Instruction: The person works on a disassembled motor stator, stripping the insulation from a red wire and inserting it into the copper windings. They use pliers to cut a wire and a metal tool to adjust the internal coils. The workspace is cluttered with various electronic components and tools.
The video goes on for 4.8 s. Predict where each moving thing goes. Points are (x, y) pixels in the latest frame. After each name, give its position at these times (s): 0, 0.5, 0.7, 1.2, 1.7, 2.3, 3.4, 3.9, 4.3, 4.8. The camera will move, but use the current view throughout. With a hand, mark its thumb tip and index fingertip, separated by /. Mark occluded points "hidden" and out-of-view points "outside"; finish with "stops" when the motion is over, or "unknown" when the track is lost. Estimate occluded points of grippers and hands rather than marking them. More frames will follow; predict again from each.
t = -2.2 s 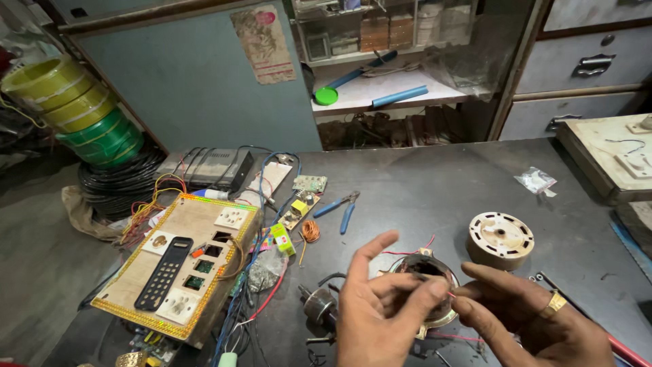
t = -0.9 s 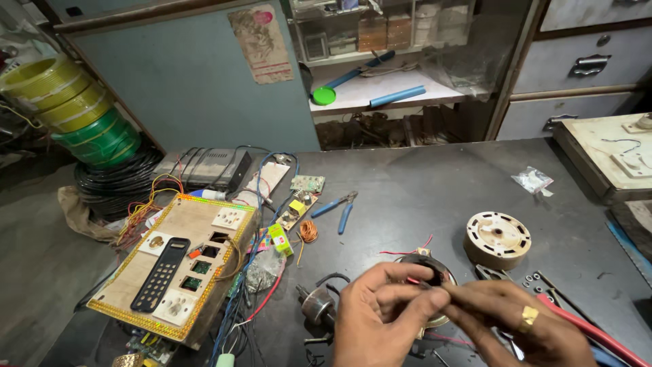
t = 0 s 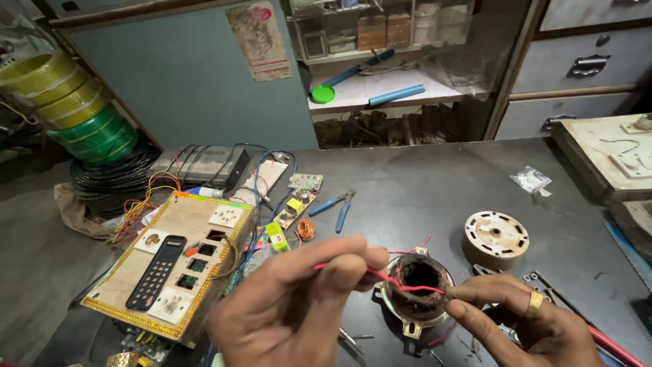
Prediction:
red insulated wire: (385, 278) (413, 330) (360, 333) (324, 300) (322, 298) (339, 316) (343, 317) (369, 334) (383, 331) (422, 320)
left hand: (351, 260)/(353, 243) (339, 360)/(362, 334) (303, 346)/(337, 321) (206, 356)/(268, 287) (270, 364)/(306, 302) outside/(303, 300) outside/(301, 295) (317, 353)/(351, 325) (343, 346)/(362, 345) (363, 306)/(419, 294)
right hand: (462, 314)/(458, 295) (451, 321)/(445, 296) (454, 317)/(439, 285) (428, 326)/(429, 297) (436, 314)/(434, 302) (433, 325)/(428, 313) (428, 323)/(427, 298) (430, 322)/(430, 304) (430, 319)/(426, 296) (427, 326)/(425, 306)

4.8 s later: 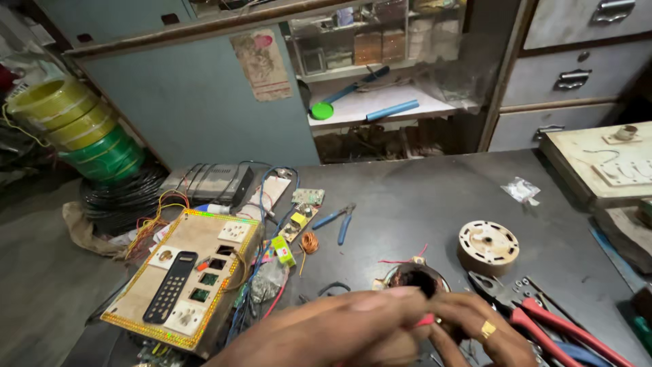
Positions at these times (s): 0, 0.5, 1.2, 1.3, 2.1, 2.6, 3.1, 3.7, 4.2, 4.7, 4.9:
red insulated wire: (426, 320) (445, 314) (483, 303) (476, 276) (364, 247) (337, 248) (338, 247) (342, 248) stops
left hand: (375, 308)/(422, 298) outside/(464, 337) (476, 355)/(459, 301) (467, 313)/(446, 260) (313, 218)/(297, 190) (264, 211)/(252, 186) (268, 209)/(253, 185) (273, 216)/(259, 193) (279, 217)/(265, 190) (284, 216)/(270, 195) (286, 215)/(270, 196)
right hand: (430, 327)/(428, 308) (447, 342)/(448, 300) (446, 324)/(446, 297) (445, 317)/(443, 295) (435, 330)/(433, 297) (437, 327)/(432, 307) (435, 323)/(430, 307) (435, 322)/(432, 304) (432, 320)/(429, 301) (431, 320)/(427, 302) (434, 317)/(429, 289)

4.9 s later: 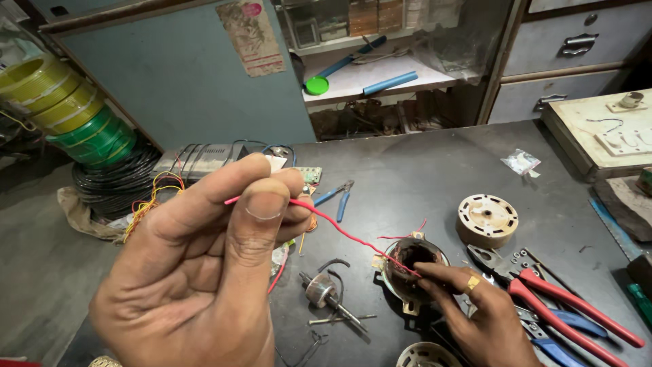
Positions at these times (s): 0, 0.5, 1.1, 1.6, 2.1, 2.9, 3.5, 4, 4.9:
red insulated wire: (332, 222) (332, 222) (332, 222) (320, 224) hidden (511, 251) (542, 233) stops
left hand: (265, 187)/(249, 170) (269, 189)/(250, 167) (274, 191)/(252, 168) (255, 185)/(233, 161) (322, 187)/(309, 155) (380, 267)/(377, 247) (404, 275)/(403, 266) (381, 252)/(380, 248) (296, 341)/(286, 331)
right hand: (426, 292)/(421, 265) (423, 294)/(424, 261) (425, 291)/(425, 254) (413, 304)/(415, 255) (411, 302)/(401, 271) (524, 244)/(534, 268) (460, 276)/(460, 270) (440, 229)/(433, 217) (477, 280)/(476, 272)

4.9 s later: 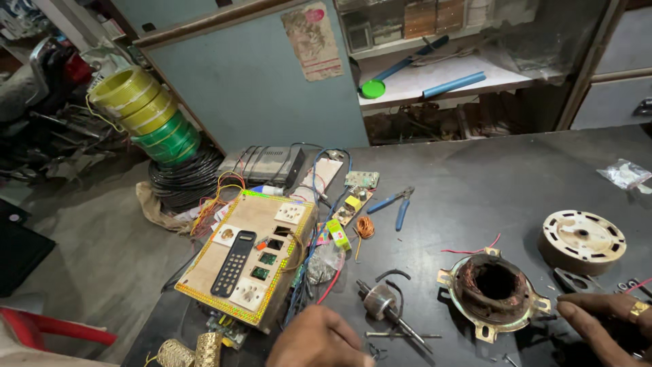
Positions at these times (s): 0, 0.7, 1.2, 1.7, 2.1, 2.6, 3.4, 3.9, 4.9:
thin black wire: hidden hidden (459, 281) (526, 318) (541, 318) (520, 293) (537, 316) (493, 286) (493, 296)
red-handled pliers: (581, 285) (581, 285) (581, 285) (581, 285) (581, 285) (581, 285) (581, 285) (581, 285) outside
left hand: (360, 352)/(349, 340) (436, 320)/(433, 304) (384, 255)/(377, 240) (363, 246)/(358, 222) (487, 299)/(504, 312) (492, 262)/(518, 269) (540, 329)/(534, 313) (476, 291)/(467, 287) (481, 302)/(477, 300)
right hand: (568, 312)/(566, 302) (515, 344)/(511, 332) (564, 312)/(543, 316) (570, 328)/(566, 340) (582, 311)/(572, 317) (528, 315)/(513, 323) (536, 338)/(524, 330) outside outside

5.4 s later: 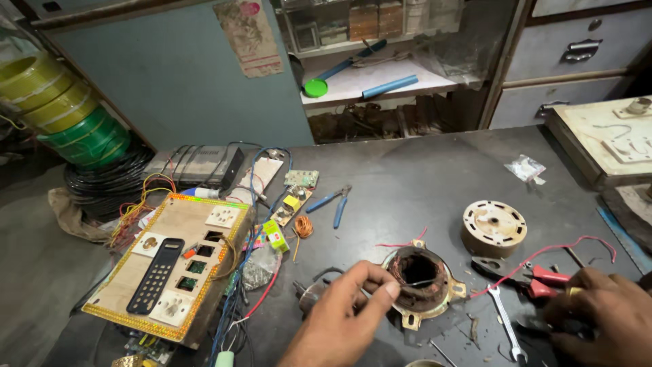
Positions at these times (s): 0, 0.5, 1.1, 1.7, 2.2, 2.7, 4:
thin black wire: (405, 285) (426, 307) (359, 273) (359, 274) (379, 268) (401, 286) (440, 289)
left hand: (392, 292)/(391, 293) (405, 317)/(410, 313) (350, 285)/(353, 285) (351, 283)/(353, 285) (379, 274)/(371, 262) (395, 288)/(395, 278) (433, 294)/(432, 288)
right hand: (554, 340)/(546, 316) (450, 323)/(444, 308) (409, 289)/(415, 271) (418, 294)/(416, 282) (460, 296)/(460, 274) (458, 285)/(452, 259) (459, 305)/(453, 291)

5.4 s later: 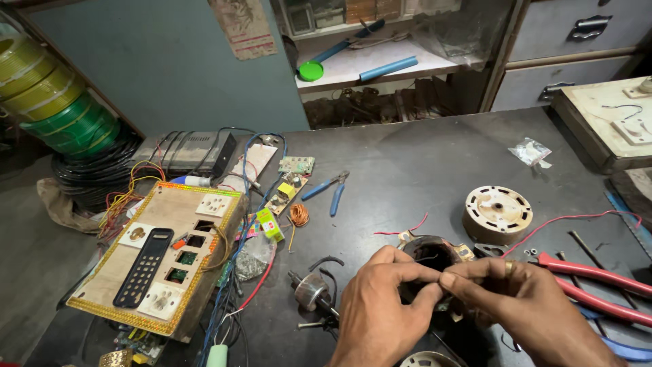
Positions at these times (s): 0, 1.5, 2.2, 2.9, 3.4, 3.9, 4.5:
left hand: (438, 288)/(439, 277) (440, 291)/(440, 280) (439, 286)/(439, 279) (439, 287)/(439, 281) (439, 287)/(439, 279) (439, 287)/(437, 279) (417, 265)/(421, 257)
right hand: (455, 283)/(455, 282) (457, 290)/(462, 285) (476, 304)/(458, 267) (477, 289)/(471, 259) (463, 284)/(461, 283) (462, 302)/(449, 267) (465, 301)/(452, 270)

